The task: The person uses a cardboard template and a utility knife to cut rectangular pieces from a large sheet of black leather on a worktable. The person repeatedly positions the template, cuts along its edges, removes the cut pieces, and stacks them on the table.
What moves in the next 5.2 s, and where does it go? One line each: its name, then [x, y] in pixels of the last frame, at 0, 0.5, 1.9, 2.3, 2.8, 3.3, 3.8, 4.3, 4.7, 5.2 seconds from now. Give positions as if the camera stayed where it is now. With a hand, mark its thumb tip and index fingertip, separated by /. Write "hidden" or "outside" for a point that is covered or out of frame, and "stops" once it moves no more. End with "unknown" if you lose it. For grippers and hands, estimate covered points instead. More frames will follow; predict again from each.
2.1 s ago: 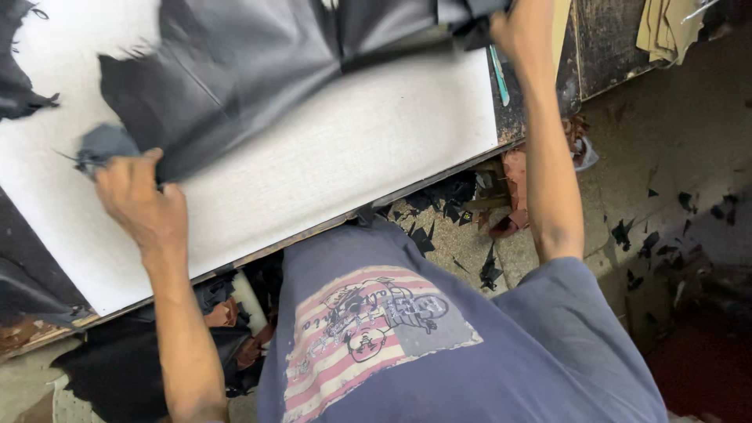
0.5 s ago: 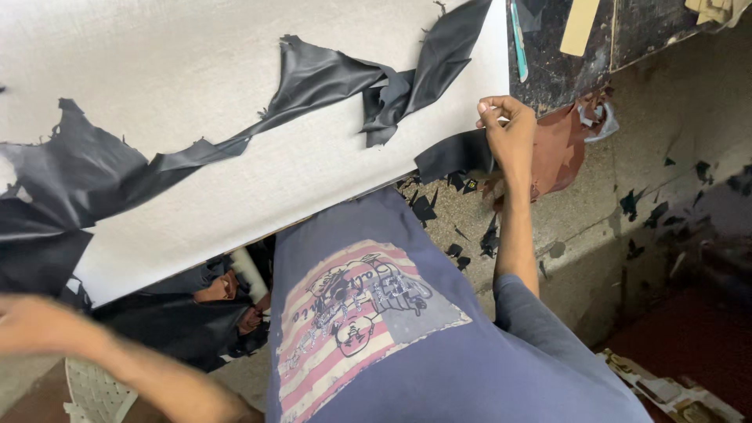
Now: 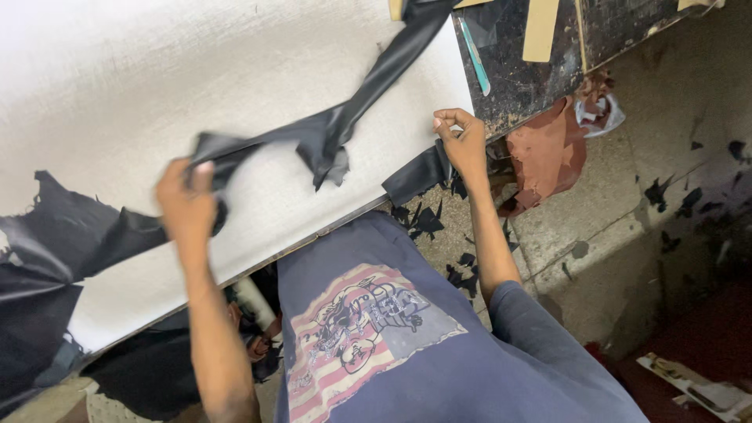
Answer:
large black leather sheet: [129, 229] hidden [176, 152] [185, 160] [192, 159] [183, 154] [226, 142] stops
teal utility knife: [475, 56] [475, 56] [475, 56] [475, 56] [475, 56] [475, 56] [475, 56] [466, 62] [479, 68] [442, 96]
black leather strip: [417, 176] [417, 176] [335, 135] [313, 171] [313, 171] [366, 223] [469, 35] outside stops
right hand: [436, 121]/[435, 116] [407, 125]/[405, 124] [345, 99]/[325, 128] [324, 144]/[331, 155] [319, 144]/[336, 164] [345, 220]/[355, 199] [510, 14]/[509, 8] [464, 75]/[468, 62] [474, 77]/[475, 72] [427, 87]/[414, 97]

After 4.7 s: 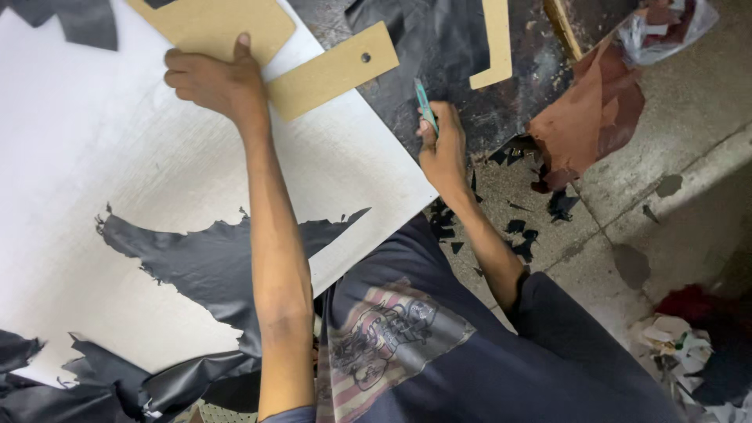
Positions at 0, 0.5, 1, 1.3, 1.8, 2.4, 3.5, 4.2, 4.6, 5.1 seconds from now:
teal utility knife: [425, 108] [391, 149] [319, 237] [292, 294] [314, 296] [245, 261] [253, 263] [267, 265] [257, 234] [219, 191]
wide rounded cardboard template: [217, 26] [214, 118] [296, 192] [296, 217] [296, 263] [200, 284] [165, 295] [176, 283] [176, 289] [189, 263]
left hand: [251, 36]/[184, 48] [197, 144]/[201, 143] [255, 235]/[231, 218] [194, 301]/[161, 294] [200, 312]/[170, 305] [193, 316]/[175, 302] [209, 296]/[175, 289] [218, 296]/[191, 289] [216, 296]/[199, 291] [270, 247]/[250, 221]
right hand: [423, 118]/[424, 111] [372, 146]/[366, 154] [342, 187]/[337, 186] [340, 227]/[338, 225] [342, 260]/[345, 262] [252, 247]/[257, 240] [252, 263]/[245, 248] [264, 265]/[261, 248] [265, 229]/[267, 217] [232, 188]/[240, 185]

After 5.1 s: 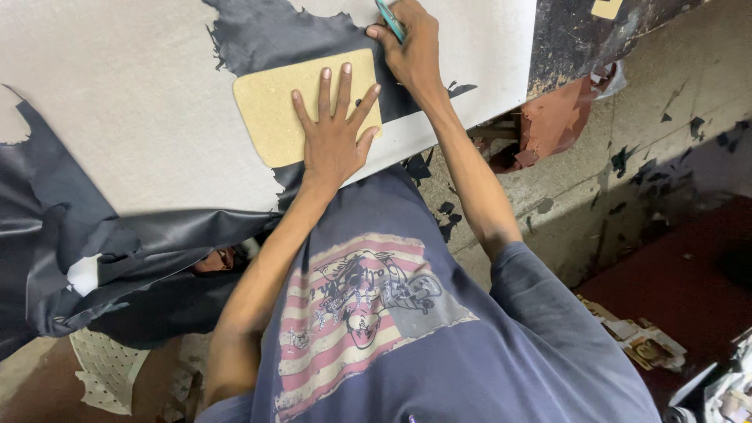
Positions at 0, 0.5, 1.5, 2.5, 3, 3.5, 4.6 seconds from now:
large black leather sheet: [282, 53] [280, 57] [128, 235] stops
teal utility knife: [389, 19] [405, 17] [395, 142] [406, 104] [413, 83] [387, 107] [247, 92]
wide rounded cardboard template: [305, 108] [298, 116] [311, 107] [316, 91] [317, 96] [309, 77] [328, 99]
left hand: [377, 129]/[376, 85] [373, 123]/[371, 78] [280, 171]/[267, 157] [357, 128]/[312, 83] [361, 133]/[310, 77] [362, 122]/[308, 64] [322, 86]/[313, 59]
right hand: [370, 30]/[385, 30] [389, 15]/[396, 18] [380, 145]/[389, 115] [302, 59]/[270, 35] [412, 82]/[411, 62] [388, 107]/[392, 89] [242, 88]/[244, 66]

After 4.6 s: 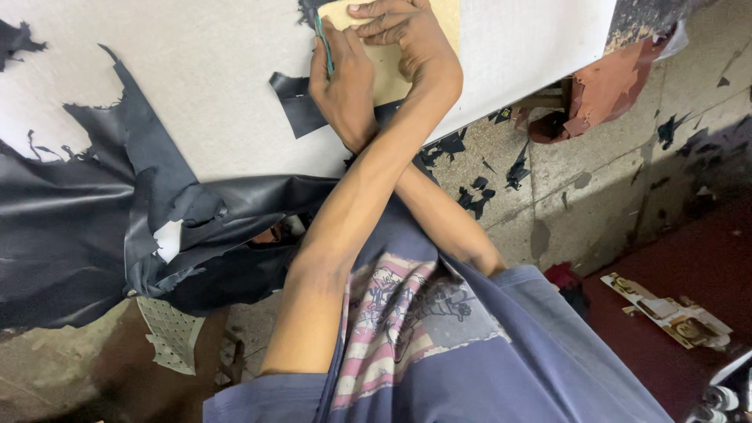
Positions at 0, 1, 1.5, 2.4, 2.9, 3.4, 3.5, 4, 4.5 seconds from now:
teal utility knife: [324, 47] [354, 118] [371, 82] outside outside outside outside outside [532, 15]
wide rounded cardboard template: [394, 53] [392, 48] [391, 46] [179, 197] [240, 180] [250, 168] [237, 158] [198, 267] hidden
rectangular black leather piece: hidden hidden hidden [326, 66] outside outside stops
right hand: [320, 42]/[322, 17] [369, 128]/[358, 107] [372, 119]/[350, 104] [393, 46]/[422, 10] outside outside outside outside [532, 43]/[529, 37]

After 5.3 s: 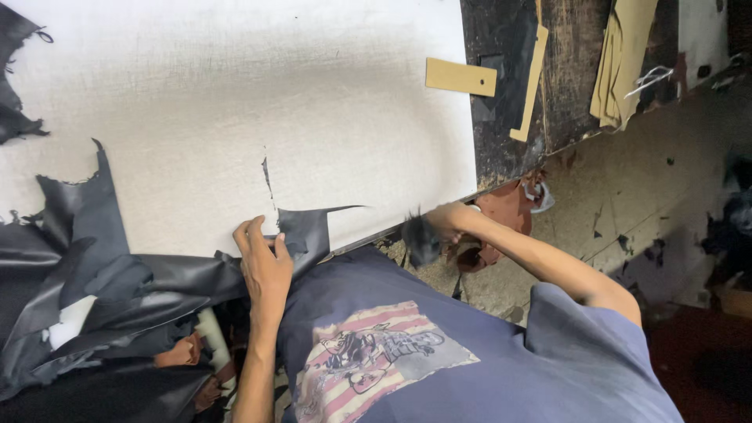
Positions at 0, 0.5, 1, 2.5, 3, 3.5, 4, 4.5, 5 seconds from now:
large black leather sheet: [135, 288] [116, 315] [173, 258] [129, 185] [90, 130] [133, 189] [119, 195] stops
teal utility knife: [424, 70] outside hidden [298, 157] [339, 105] [313, 191] [372, 212] [329, 184] [477, 153]
small black leather scrap: hidden hidden [367, 162] [277, 210] [277, 210] [274, 204] [337, 234] hidden hidden
left hand: [280, 240]/[263, 220] [280, 243]/[279, 235] [345, 206]/[342, 188] outside outside [116, 326]/[115, 310] [84, 255]/[51, 240] [224, 204]/[188, 170] [320, 209]/[306, 174]
right hand: [434, 224]/[435, 224] outside unknown

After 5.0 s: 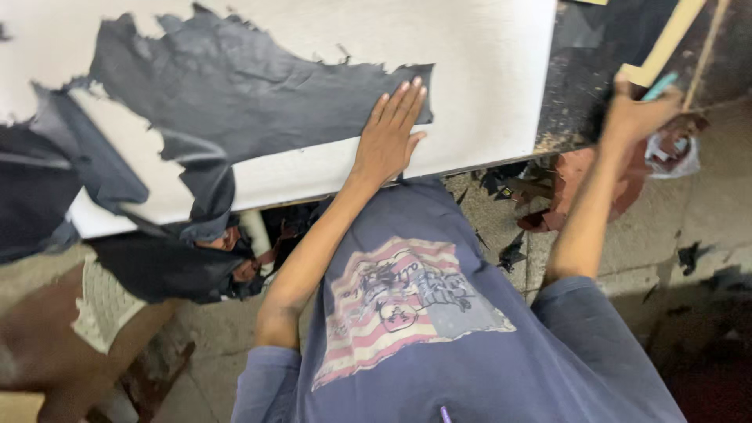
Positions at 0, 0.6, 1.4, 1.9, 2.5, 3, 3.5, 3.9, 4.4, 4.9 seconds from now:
teal utility knife: [659, 87] [734, 65] [439, 73] [457, 101] [464, 94] [257, 90] [390, 93] [486, 95] [285, 90] [286, 121]
long rectangular cardboard template: hidden [714, 26] [341, 97] [346, 91] [349, 93] [351, 88] [351, 94] [342, 81] [378, 68] [355, 60]
left hand: [420, 132]/[413, 86] [258, 133]/[235, 112] [278, 137]/[256, 117] [286, 129]/[270, 111] [296, 135]/[280, 110] [352, 147]/[323, 106] [352, 147]/[336, 98] [328, 99]/[305, 79] [330, 74]/[325, 68] [322, 63]/[317, 56]
right hand: [621, 73]/[668, 78] [724, 39]/[707, 51] [418, 74]/[433, 83] [438, 102]/[442, 93] [453, 92]/[458, 78] [289, 98]/[261, 75] [471, 75]/[454, 53] [494, 108]/[485, 95] [284, 95]/[283, 77] [288, 125]/[284, 108]

